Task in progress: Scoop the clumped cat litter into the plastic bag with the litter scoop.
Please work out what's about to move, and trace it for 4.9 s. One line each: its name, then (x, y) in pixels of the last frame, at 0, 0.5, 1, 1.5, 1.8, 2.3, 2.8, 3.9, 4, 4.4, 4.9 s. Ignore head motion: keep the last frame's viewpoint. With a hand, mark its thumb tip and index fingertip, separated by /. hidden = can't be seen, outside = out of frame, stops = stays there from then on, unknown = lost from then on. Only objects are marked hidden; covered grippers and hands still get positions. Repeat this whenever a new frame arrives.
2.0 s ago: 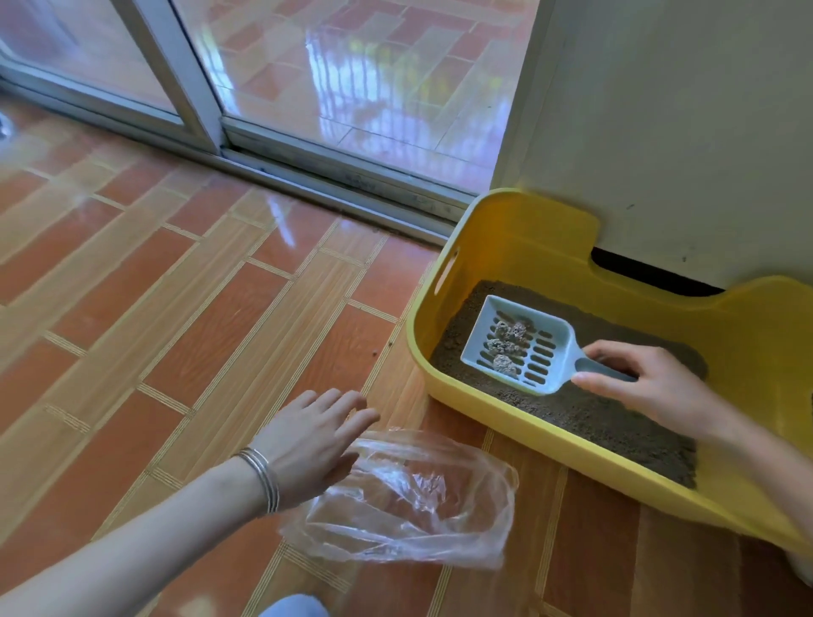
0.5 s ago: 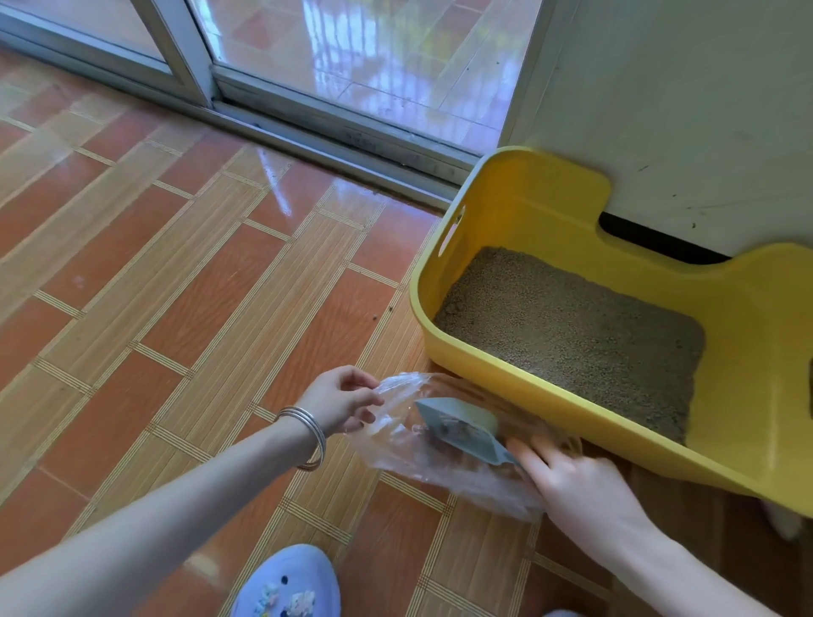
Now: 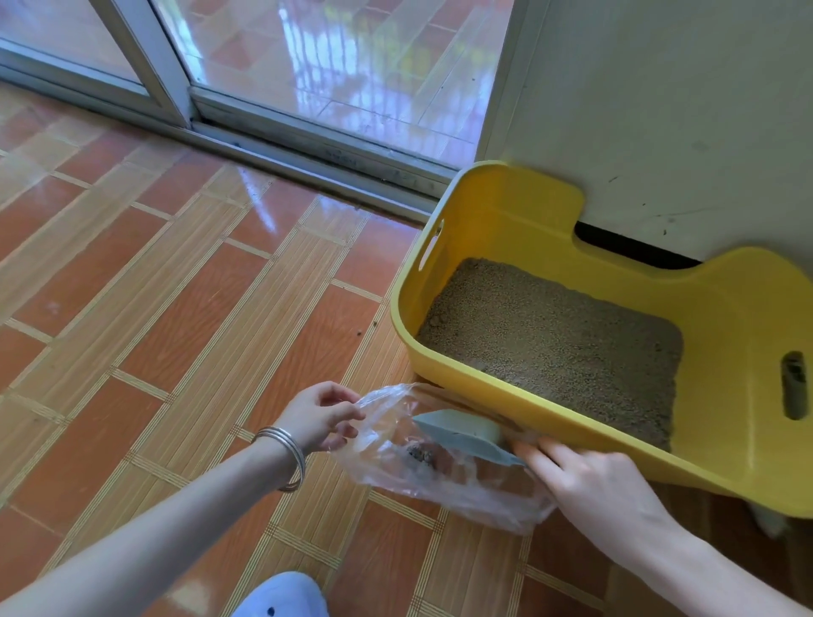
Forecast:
light blue slotted litter scoop: (473, 436) (538, 326) (511, 333) (473, 334) (476, 327) (476, 354) (489, 347) (506, 323) (509, 325) (526, 311) (460, 442)
left hand: (360, 414)/(359, 404) (384, 315)/(380, 295) (415, 344)/(413, 341) (412, 340)/(414, 330) (411, 339)/(414, 329) (407, 339)/(412, 330) (408, 340)/(413, 329) (407, 337)/(410, 330) (406, 336)/(407, 333) (414, 347)/(418, 338) (376, 438)/(363, 391)
right hand: (573, 509)/(531, 459) (576, 362)/(565, 344) (532, 340)/(536, 341) (490, 348)/(486, 342) (500, 345)/(494, 339) (503, 360)/(499, 349) (514, 348)/(515, 352) (536, 344)/(530, 342) (541, 344)/(534, 341) (573, 341)/(555, 334) (505, 484)/(490, 460)

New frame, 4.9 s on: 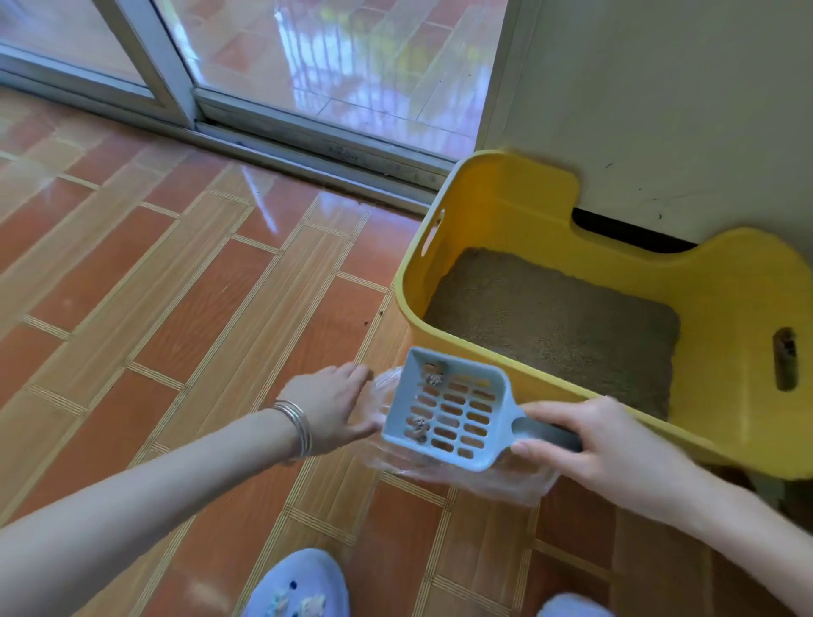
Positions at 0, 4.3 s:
light blue slotted litter scoop: (467, 413) (504, 271)
left hand: (386, 419)/(372, 376) (456, 302)/(427, 324)
right hand: (512, 448)/(497, 431) (527, 285)/(528, 282)

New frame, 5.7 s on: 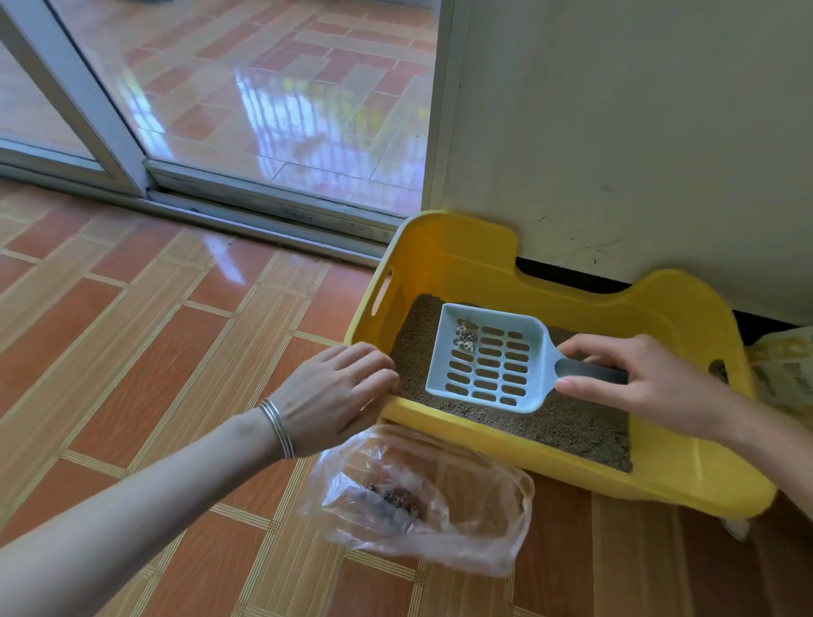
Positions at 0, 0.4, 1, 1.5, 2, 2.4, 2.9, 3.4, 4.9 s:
light blue slotted litter scoop: (508, 361) (459, 495) (445, 474) (573, 429) (624, 352) (618, 333) (626, 399) (619, 432) (600, 435)
left hand: (389, 391)/(391, 382) (345, 488)/(350, 453) (323, 493)/(337, 472) (395, 416)/(404, 413) (519, 439)/(487, 441) stops
right hand: (552, 382)/(538, 371) (500, 526)/(493, 496) (537, 556)/(501, 499) (647, 463)/(609, 436) (651, 341)/(643, 332) (639, 315)/(651, 315) (639, 383)/(629, 372) (635, 421)/(628, 402) (625, 422)/(619, 408)

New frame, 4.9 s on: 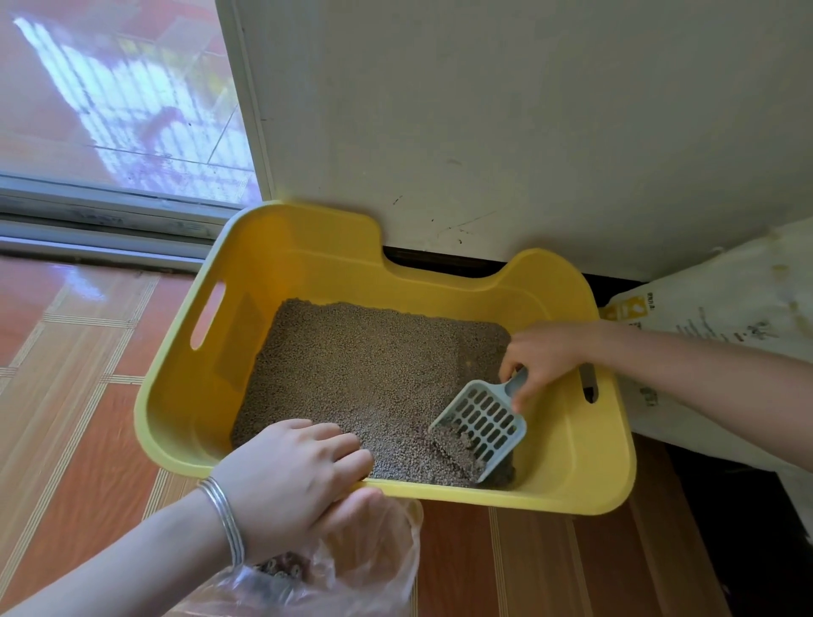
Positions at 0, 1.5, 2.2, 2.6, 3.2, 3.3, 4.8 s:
light blue slotted litter scoop: (484, 425) (386, 389) (393, 421) (346, 470) (287, 584) (301, 559) (508, 376)
left hand: (382, 486)/(347, 482) (291, 468)/(262, 468) (280, 472)/(262, 465) (177, 519)/(200, 469) (152, 606)/(160, 565) outside/(167, 578) (250, 472)/(231, 474)
right hand: (504, 409)/(500, 390) (421, 409)/(422, 386) (432, 445)/(433, 426) (403, 517)/(405, 475) outside (347, 605)/(340, 581) (519, 370)/(539, 369)

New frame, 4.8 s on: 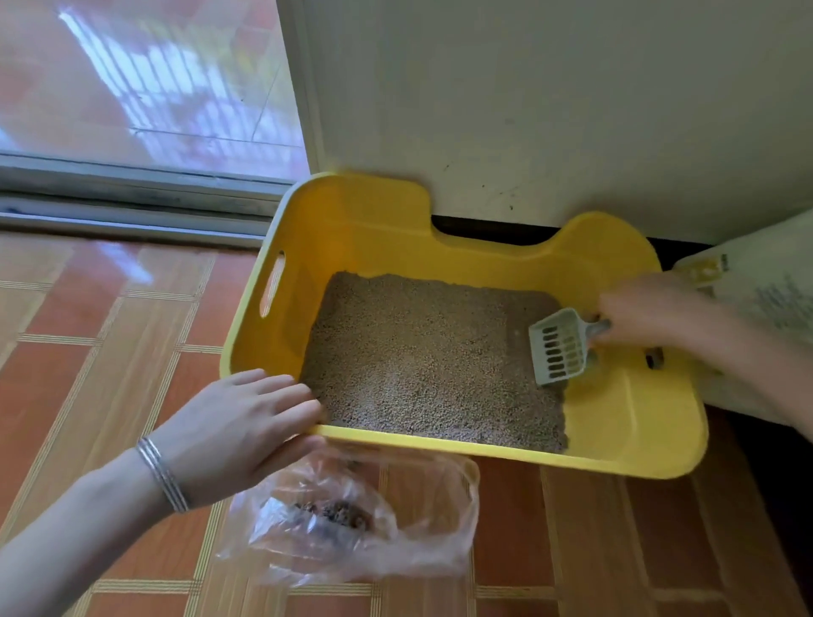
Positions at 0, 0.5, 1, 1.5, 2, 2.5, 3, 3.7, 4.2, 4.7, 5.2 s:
light blue slotted litter scoop: (564, 343) (568, 388) (469, 393) (465, 394) (418, 393) (420, 376) (399, 390) (354, 379) (369, 381) (396, 382) (408, 356)
right hand: (576, 338)/(598, 336) (588, 377)/(592, 367) (490, 392)/(484, 380) (490, 396)/(483, 385) (447, 395)/(456, 391) (461, 379)/(472, 379) (430, 386)/(442, 381) (379, 380)/(399, 380) (407, 381)/(413, 377) (432, 382)/(430, 367) (456, 376)/(448, 349)

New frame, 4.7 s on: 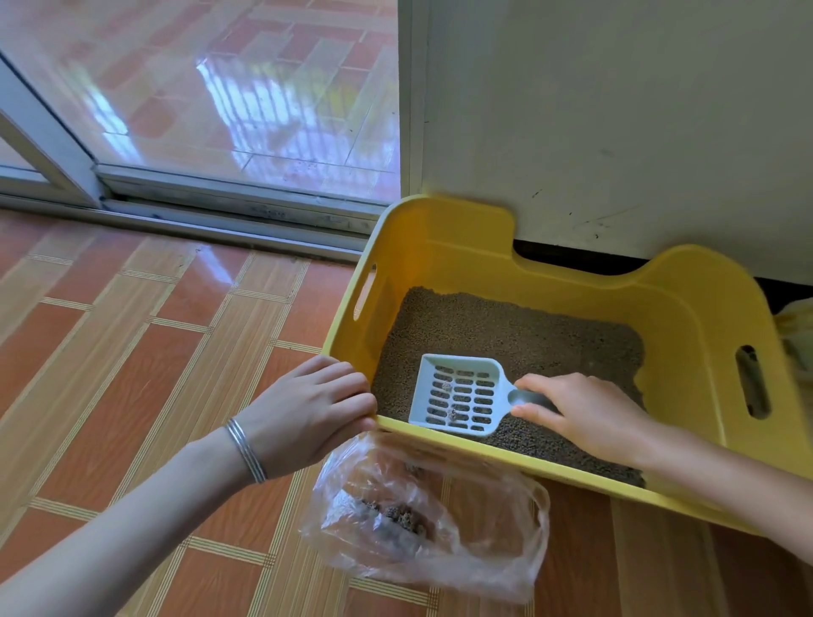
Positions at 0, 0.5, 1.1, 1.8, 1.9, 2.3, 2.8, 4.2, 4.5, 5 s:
light blue slotted litter scoop: (470, 396) (492, 369) (458, 513) (446, 493) (444, 507) (529, 374) (550, 406) (519, 359) (463, 356) (522, 388)
left hand: (380, 405)/(363, 410) (362, 422)/(370, 404) (342, 489)/(323, 459) (338, 492)/(332, 465) (342, 488)/(335, 463) (333, 409)/(333, 411) (407, 431)/(399, 427) (386, 432)/(398, 423) stops
right hand: (508, 400)/(504, 385) (541, 393)/(531, 367) (526, 547)/(521, 513) (571, 600)/(507, 528) (526, 567)/(478, 516) (602, 412)/(583, 404) (578, 383)/(600, 398) (547, 367)/(564, 369) (492, 356)/(492, 337) (556, 386)/(544, 367)

